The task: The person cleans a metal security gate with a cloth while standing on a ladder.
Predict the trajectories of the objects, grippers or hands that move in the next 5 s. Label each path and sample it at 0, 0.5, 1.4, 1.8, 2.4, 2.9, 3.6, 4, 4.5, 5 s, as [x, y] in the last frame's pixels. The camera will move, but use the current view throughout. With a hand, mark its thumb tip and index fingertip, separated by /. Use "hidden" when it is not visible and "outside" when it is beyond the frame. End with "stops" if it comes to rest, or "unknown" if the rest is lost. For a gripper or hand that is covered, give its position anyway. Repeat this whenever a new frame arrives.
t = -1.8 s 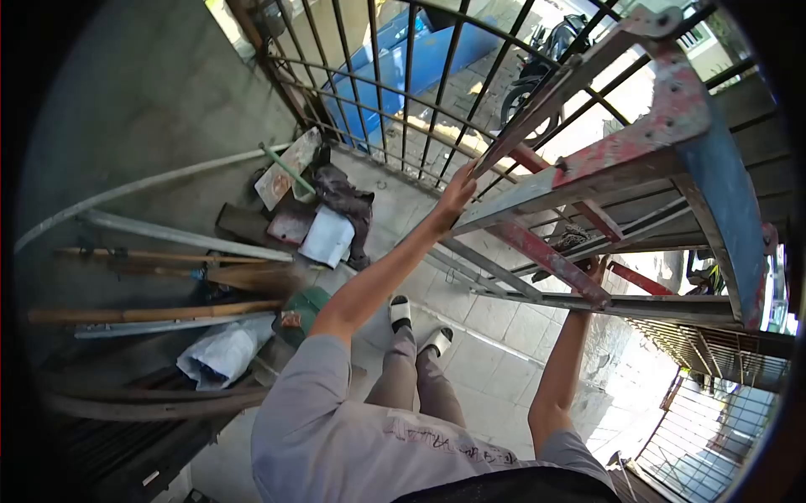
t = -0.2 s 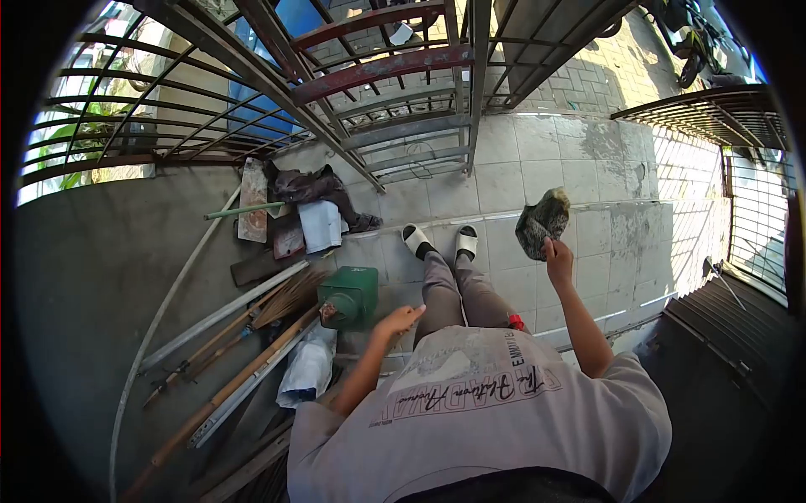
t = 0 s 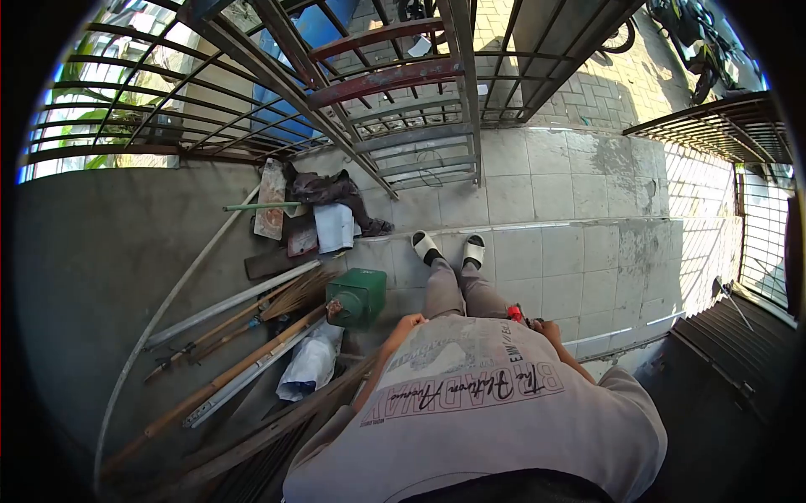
dark patterned cloth: [534, 326] [551, 260] [495, 14] [515, 24] hidden hidden outside outside hidden hidden
left hand: [429, 323]/[421, 330] [415, 267]/[419, 270] [255, 65]/[290, 67] [258, 59]/[292, 70] [265, 77]/[305, 81] [268, 91]/[304, 91] [139, 19]/[144, 13] unknown
right hand: [535, 318]/[538, 328] [555, 240]/[556, 245] [432, 0]/outside outside/[470, 11] [438, 4]/[464, 20] [433, 13]/[467, 28] unknown

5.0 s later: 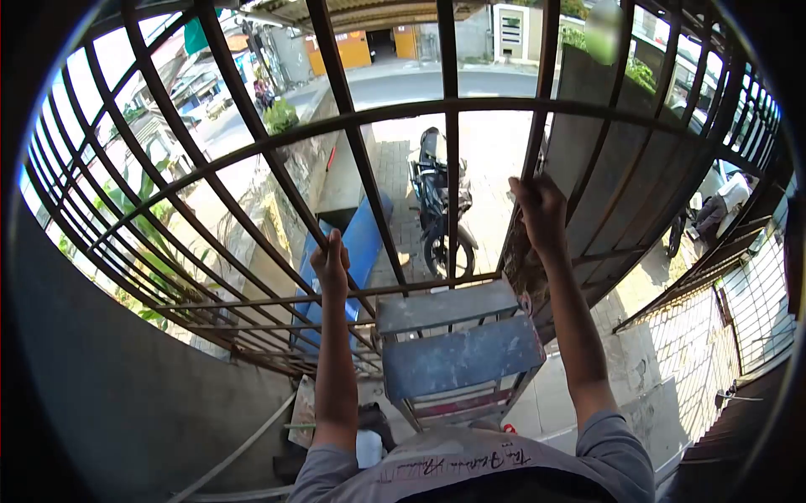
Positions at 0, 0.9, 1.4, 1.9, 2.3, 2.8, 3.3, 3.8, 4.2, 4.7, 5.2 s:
dark patterned cloth: [524, 258] [576, 158] [561, 191] [549, 216] [564, 202] [562, 197] [566, 176] [567, 169] [588, 146] [597, 129] [656, 66]
right hand: [519, 183]/[527, 195] [576, 72]/[589, 32] unknown

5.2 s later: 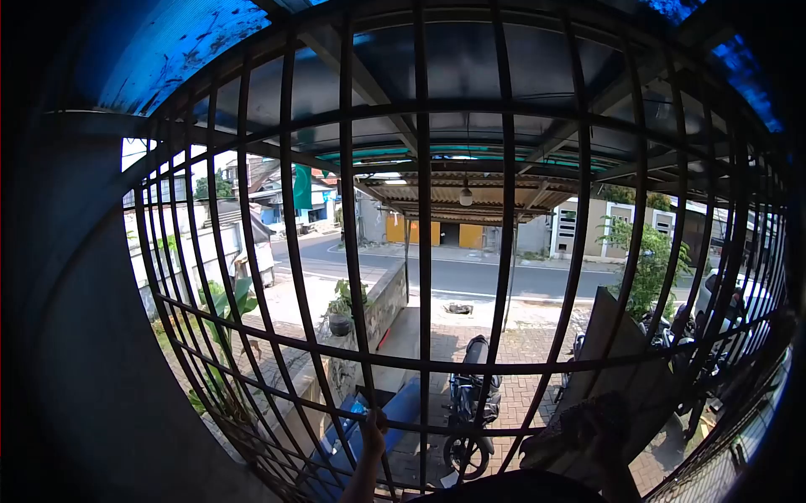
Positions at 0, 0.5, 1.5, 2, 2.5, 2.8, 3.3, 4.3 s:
dark patterned cloth: [577, 428] [268, 141] [246, 199] [347, 217] [328, 211] [318, 220] [393, 212] [472, 226]
right hand: [589, 405]/[589, 398] [247, 126]/[251, 108] [250, 137]/[244, 128] [291, 145]/[301, 115] [302, 125]/[306, 122] [301, 126]/[307, 119] [349, 109]/[358, 103] [432, 111]/[437, 90]

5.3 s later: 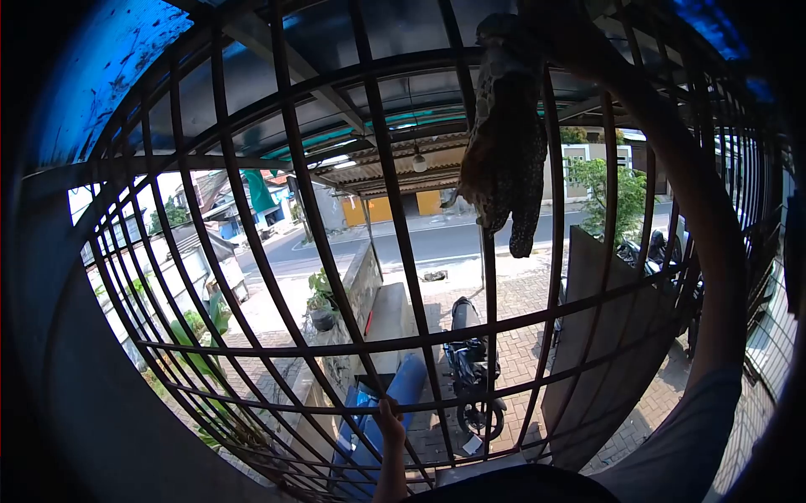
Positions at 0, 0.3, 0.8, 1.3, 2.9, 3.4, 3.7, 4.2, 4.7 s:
dark patterned cloth: [506, 145] [505, 155] [507, 155] [575, 126] hidden hidden hidden hidden hidden
right hand: [523, 39]/[531, 22] [452, 56]/[483, 39] [480, 53]/[488, 43] [553, 53]/[535, 27] unknown

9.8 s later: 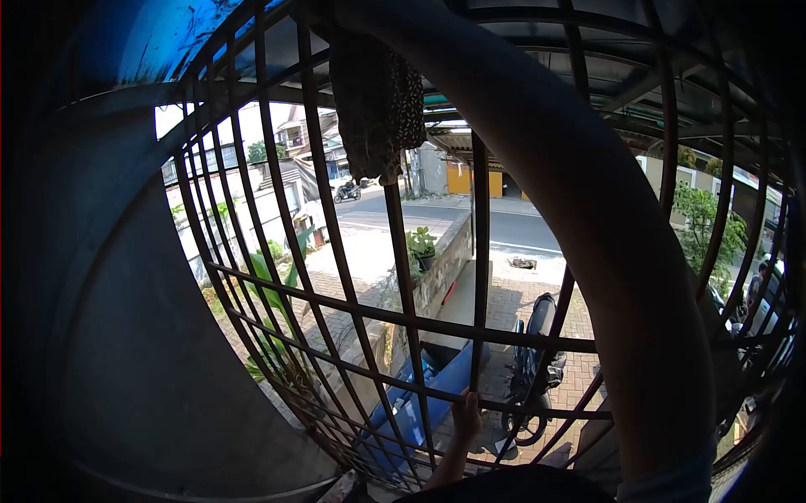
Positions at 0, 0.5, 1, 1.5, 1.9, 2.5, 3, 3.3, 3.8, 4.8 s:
dark patterned cloth: [375, 101] [387, 130] [433, 327] [421, 318] [472, 300] [482, 325] [677, 189] [583, 307] [668, 263] [664, 377]
right hand: [329, 7]/outside [398, 123]/[366, 102] [426, 295]/[419, 290] [409, 272]/[413, 263] [490, 167]/[491, 154] [479, 305]/[475, 293] [631, 124]/[626, 96] [570, 322]/[566, 298] [692, 218]/[700, 187] [696, 375]/[703, 358]

